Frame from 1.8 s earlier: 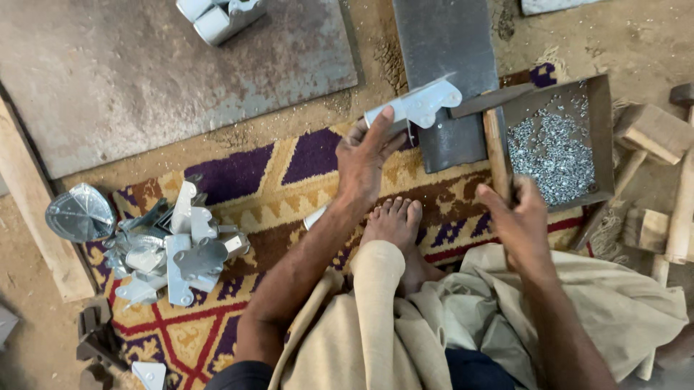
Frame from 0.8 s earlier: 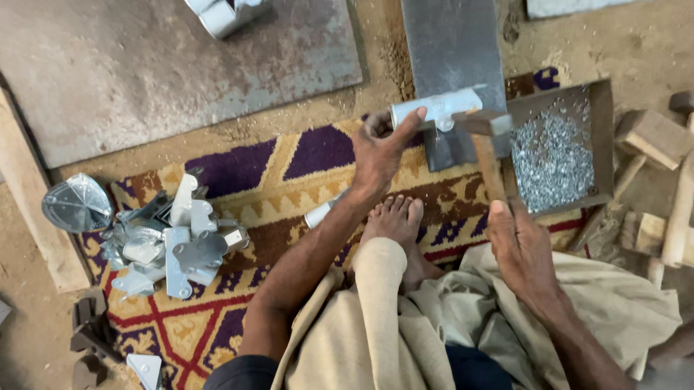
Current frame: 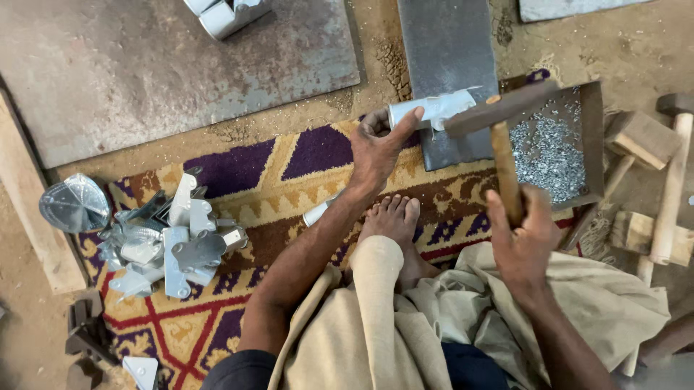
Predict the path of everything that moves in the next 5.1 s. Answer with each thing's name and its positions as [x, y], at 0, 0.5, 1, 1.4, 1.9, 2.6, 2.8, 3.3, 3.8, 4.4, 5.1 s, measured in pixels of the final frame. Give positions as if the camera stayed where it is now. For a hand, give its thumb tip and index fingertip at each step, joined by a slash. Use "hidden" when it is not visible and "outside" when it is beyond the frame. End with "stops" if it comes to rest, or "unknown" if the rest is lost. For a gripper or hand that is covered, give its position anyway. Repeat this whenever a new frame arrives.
wooden-handled cross-peen hammer: [504, 154] [471, 159] [481, 160] [481, 160] [481, 160] [486, 156] [509, 170] [484, 183] [500, 174] [477, 165] [476, 167]
folded silver metal bracket: [432, 110] [432, 109] [355, 123] [361, 132] [384, 122] [414, 130] [418, 128] [423, 128] [424, 129] [404, 121] [367, 121]
left hand: [414, 118]/[402, 116] [413, 117]/[401, 114] [320, 92]/[338, 98] [343, 106]/[354, 106] [382, 110]/[371, 107] [411, 112]/[399, 117] [418, 111]/[404, 119] [429, 113]/[407, 121] [433, 111]/[408, 122] [400, 107]/[390, 107] [355, 105]/[366, 109]
right hand: [487, 197]/[495, 203] [490, 208]/[488, 209] [495, 182]/[486, 191] [530, 193]/[531, 189] [524, 175]/[570, 157] [477, 188]/[498, 184] [501, 203]/[499, 217] [490, 213]/[485, 220] [494, 210]/[488, 214] [477, 189]/[463, 214] [539, 182]/[545, 183]

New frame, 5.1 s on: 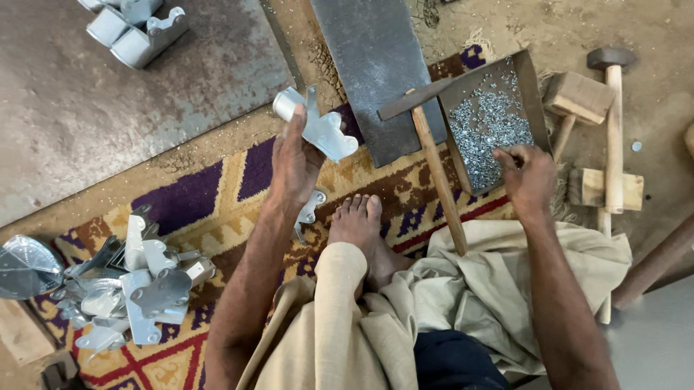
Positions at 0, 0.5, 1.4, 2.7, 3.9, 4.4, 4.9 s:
wooden-handled cross-peen hammer: [430, 152] [430, 152] [460, 150] [443, 154] [441, 142] [446, 143] [434, 154]
folded silver metal bracket: [316, 125] [317, 118] [348, 108] [354, 103] [209, 79] [144, 57] [152, 49]
left hand: [298, 112]/[313, 112] [308, 111]/[316, 104] [344, 101]/[342, 97] [364, 90]/[354, 98] [200, 66]/[223, 77] [195, 45]/[188, 43] [296, 254]/[287, 232]
right hand: [498, 153]/[503, 153] [463, 141]/[467, 139] [454, 174]/[455, 190] [439, 177]/[450, 190] [434, 158]/[433, 179] [451, 156]/[445, 175] [490, 172]/[492, 168]

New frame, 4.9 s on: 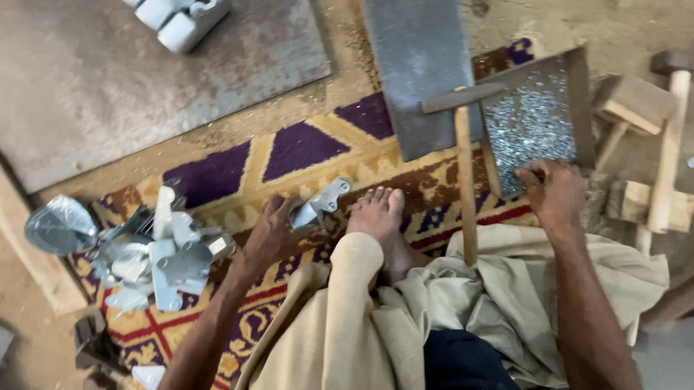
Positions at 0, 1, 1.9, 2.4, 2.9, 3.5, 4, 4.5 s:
wooden-handled cross-peen hammer: [464, 152] [464, 152] [494, 155] [467, 156] [476, 151] [553, 172] [459, 139] [460, 145]
folded silver metal bracket: [319, 205] [325, 153] [382, 125] [386, 127] [382, 131] [379, 118] [359, 108] [338, 107]
left hand: [314, 239]/[307, 217] [332, 159]/[313, 147] [377, 115]/[381, 118] [387, 117]/[380, 114] [389, 117]/[380, 113] [382, 106]/[377, 101] [334, 100]/[342, 101] [325, 104]/[331, 101]
right hand: [522, 176]/[525, 171] [437, 124]/[467, 86] [496, 191]/[485, 214] [484, 198]/[478, 210] [485, 192]/[484, 201] [498, 190]/[498, 191] [481, 164]/[466, 179] [528, 157]/[531, 157]

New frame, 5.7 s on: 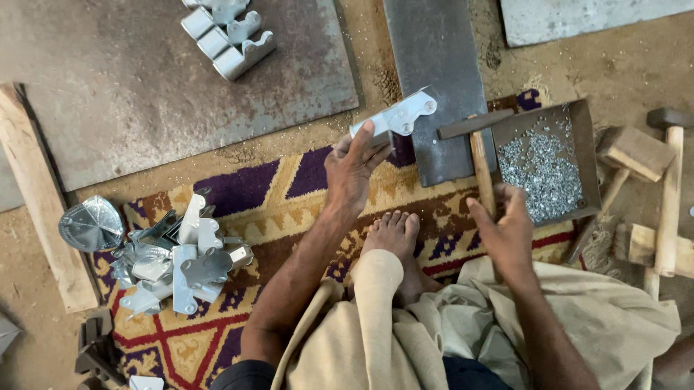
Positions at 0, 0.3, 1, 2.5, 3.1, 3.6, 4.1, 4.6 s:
wooden-handled cross-peen hammer: [481, 168] [507, 180] [477, 183] [476, 171] [482, 173] [482, 173] [482, 173] [506, 179]
folded silver metal bracket: [395, 117] [422, 123] [428, 128] [381, 119] [374, 142] [385, 139] [392, 138] [416, 136]
left hand: [364, 131]/[371, 129] [395, 134]/[397, 135] [408, 135]/[399, 133] [351, 116]/[361, 116] [362, 125]/[364, 123] [381, 125]/[377, 125] [394, 123]/[386, 125] [418, 120]/[405, 125]
right hand: [474, 194]/[509, 185] [503, 214]/[498, 231] [486, 213]/[481, 223] [487, 193]/[469, 214] [541, 202]/[542, 201] [526, 180]/[531, 175] [446, 170]/[487, 136] [502, 210]/[496, 230]

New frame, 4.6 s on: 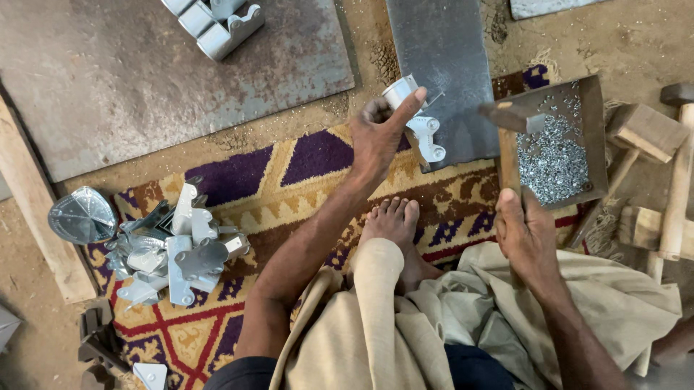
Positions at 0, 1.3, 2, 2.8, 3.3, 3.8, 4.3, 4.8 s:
wooden-handled cross-peen hammer: [510, 163] [488, 167] [598, 176] [488, 169] stops
folded silver metal bracket: [415, 118] [418, 117] [419, 115] [348, 92] [383, 109] [406, 125] [356, 108] [380, 112]
left hand: [417, 101]/[404, 106] [427, 99]/[407, 108] [429, 96]/[407, 107] [329, 59]/[349, 69] [426, 73]/[427, 80] [435, 102]/[438, 106] [347, 96]/[356, 93] [374, 110]/[367, 96]
right hand: [505, 195]/[497, 215] [489, 196]/[487, 191] [529, 208]/[514, 221] [495, 146]/[483, 147] [504, 144]/[502, 137] [506, 154]/[503, 145] [499, 167]/[508, 160] [465, 171]/[512, 147]

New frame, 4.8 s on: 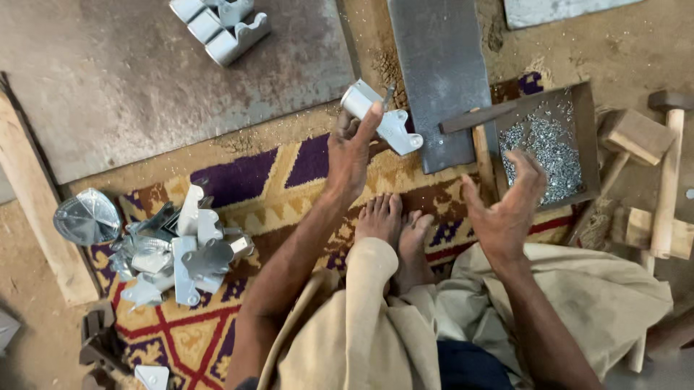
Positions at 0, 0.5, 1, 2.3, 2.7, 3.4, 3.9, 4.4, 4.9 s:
wooden-handled cross-peen hammer: [484, 163] [501, 176] [475, 180] [497, 183] [533, 180] [481, 157] [484, 161] [467, 162] [467, 162]
folded silver metal bracket: [382, 117] [407, 117] [409, 116] [416, 112] [415, 114] [320, 103] [224, 58] [223, 47] [223, 47]
left hand: [376, 115]/[369, 102] [405, 110]/[395, 105] [411, 109]/[399, 105] [421, 105]/[405, 107] [421, 106]/[410, 112] [301, 81]/[312, 86] [235, 14]/[234, 19] [388, 218]/[386, 215] [292, 223]/[283, 216]
right hand: [464, 174]/[509, 151] [500, 202]/[494, 222] [482, 209]/[480, 222] [499, 210]/[495, 213] [517, 213]/[507, 238] [479, 172]/[473, 193] [478, 179]/[476, 199] [518, 174]/[522, 174] [504, 164]/[516, 158]

